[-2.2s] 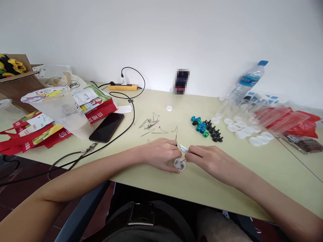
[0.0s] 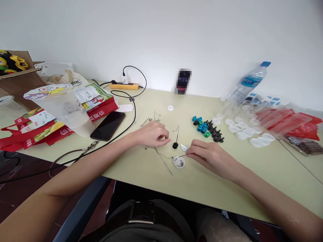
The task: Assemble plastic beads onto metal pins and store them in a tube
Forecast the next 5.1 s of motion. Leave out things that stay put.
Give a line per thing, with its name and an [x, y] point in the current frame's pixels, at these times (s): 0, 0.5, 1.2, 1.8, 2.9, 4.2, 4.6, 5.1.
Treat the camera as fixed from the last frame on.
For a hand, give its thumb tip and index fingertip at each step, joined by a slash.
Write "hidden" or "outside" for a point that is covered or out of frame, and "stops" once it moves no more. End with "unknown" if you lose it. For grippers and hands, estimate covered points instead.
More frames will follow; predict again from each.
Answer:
thin toothpick: [183, 155] [183, 160] [183, 159] [183, 159] [183, 159] [180, 158] [185, 148] [183, 147]
left hand: [194, 143]/[189, 145] [203, 174]/[202, 162] [202, 172]/[199, 161] [205, 173]/[196, 160] [204, 173]/[195, 160] [205, 173]/[196, 160] [204, 159]/[197, 151] [204, 154]/[199, 150]
right hand: [215, 158]/[211, 160] [215, 162]/[213, 166] [216, 162]/[214, 165] [216, 163]/[216, 166] [215, 162]/[214, 165] [212, 159]/[210, 164] [213, 152]/[215, 156] [210, 153]/[211, 156]

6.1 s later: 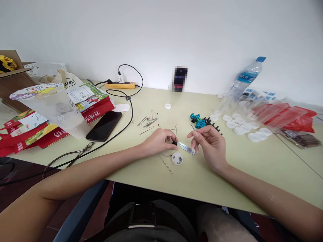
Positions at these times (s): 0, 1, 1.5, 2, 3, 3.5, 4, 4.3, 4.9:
thin toothpick: [193, 128] [181, 137] [180, 136] [180, 136] [180, 134] [179, 137] stops
black plastic piece with bent metal pin: [175, 142] [174, 136] [173, 134] [172, 133] [174, 136] stops
left hand: [203, 152]/[202, 148] [200, 139]/[204, 138] [200, 138]/[208, 135] [198, 134]/[206, 133] [200, 137]/[208, 138] [201, 136]/[208, 140] [203, 137]/[209, 140] [204, 139]/[209, 140] [204, 141]/[203, 143]
right hand: [219, 137]/[221, 139] [213, 142]/[213, 144] [211, 143]/[212, 144] [211, 142]/[211, 144] [210, 141]/[212, 145] [209, 144]/[210, 147] [211, 147]/[212, 149] [214, 148]/[213, 150] [210, 145]/[212, 149]

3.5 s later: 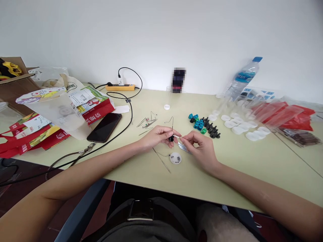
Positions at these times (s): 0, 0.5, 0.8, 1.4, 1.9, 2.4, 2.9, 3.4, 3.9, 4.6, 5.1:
left hand: [198, 136]/[205, 139] [200, 137]/[207, 140] [201, 139]/[206, 139] [201, 140]/[201, 143] [201, 138]/[199, 141] [201, 140]/[198, 138] [201, 140]/[199, 140] [199, 135]/[197, 137] [200, 138]/[198, 141] [200, 138]/[198, 140] [202, 142]/[199, 141]
right hand: [206, 143]/[207, 147] [208, 146]/[209, 148] [211, 147]/[210, 149] [207, 144]/[209, 148] [209, 142]/[209, 145] [214, 141]/[209, 144] [212, 142]/[208, 144] [207, 144]/[205, 135] [213, 140]/[208, 139] [211, 144]/[209, 142] [215, 144]/[210, 143]

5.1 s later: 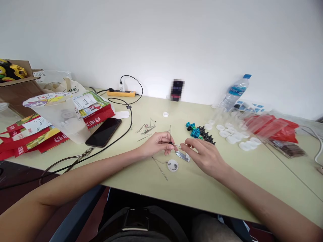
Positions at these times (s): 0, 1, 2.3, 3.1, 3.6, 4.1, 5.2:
right hand: [212, 152]/[207, 151] [209, 153]/[202, 147] [207, 150]/[201, 149] [213, 151]/[206, 148] [208, 152]/[202, 154] [207, 155]/[200, 150] [207, 154]/[202, 151]

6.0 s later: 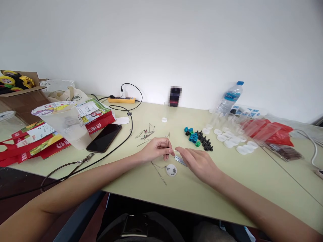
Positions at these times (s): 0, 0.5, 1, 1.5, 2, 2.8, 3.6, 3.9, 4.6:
thin toothpick: [174, 149] [176, 155] [176, 152] [170, 115] [170, 108] [176, 119] [177, 127] stops
black plastic piece with bent metal pin: [168, 147] [169, 148] [168, 147] [159, 135] [157, 135] [154, 130] [155, 131] [162, 131] [170, 142]
clear tube with white end cap: [166, 112] [166, 112] [166, 112] [166, 112] [167, 114] [172, 129] stops
left hand: [199, 154]/[195, 155] [199, 156]/[195, 157] [198, 155]/[194, 154] [187, 140]/[185, 143] [183, 138]/[185, 143] [181, 133]/[184, 137] [183, 135]/[186, 133] [188, 137]/[188, 135] [194, 149]/[194, 144]
right hand: [208, 159]/[202, 156] [204, 157]/[209, 167] [204, 156]/[207, 162] [200, 117]/[201, 124] [197, 108]/[198, 116] [203, 118]/[202, 122] [211, 119]/[209, 121] [235, 140]/[234, 141] [224, 158]/[222, 159]

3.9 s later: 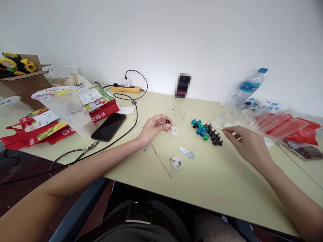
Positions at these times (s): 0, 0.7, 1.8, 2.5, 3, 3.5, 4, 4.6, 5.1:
black plastic piece with bent metal pin: [167, 121] [176, 133] [179, 143] [182, 144] [182, 144] [183, 146] stops
black plastic bead: hidden [205, 148] hidden [189, 146] [189, 146] stops
left hand: [195, 128]/[195, 127] [201, 141]/[201, 136] [203, 147]/[203, 145] [204, 151]/[204, 145] [203, 147]/[204, 145] [204, 149]/[204, 145] [204, 150]/[204, 147] [203, 151]/[203, 147] [204, 153]/[203, 147]
right hand: [246, 134]/[245, 135] [232, 152]/[229, 153] [220, 146]/[213, 136] [212, 155]/[212, 149] [213, 156]/[212, 149] [213, 155]/[212, 150] [213, 157]/[213, 152] stops

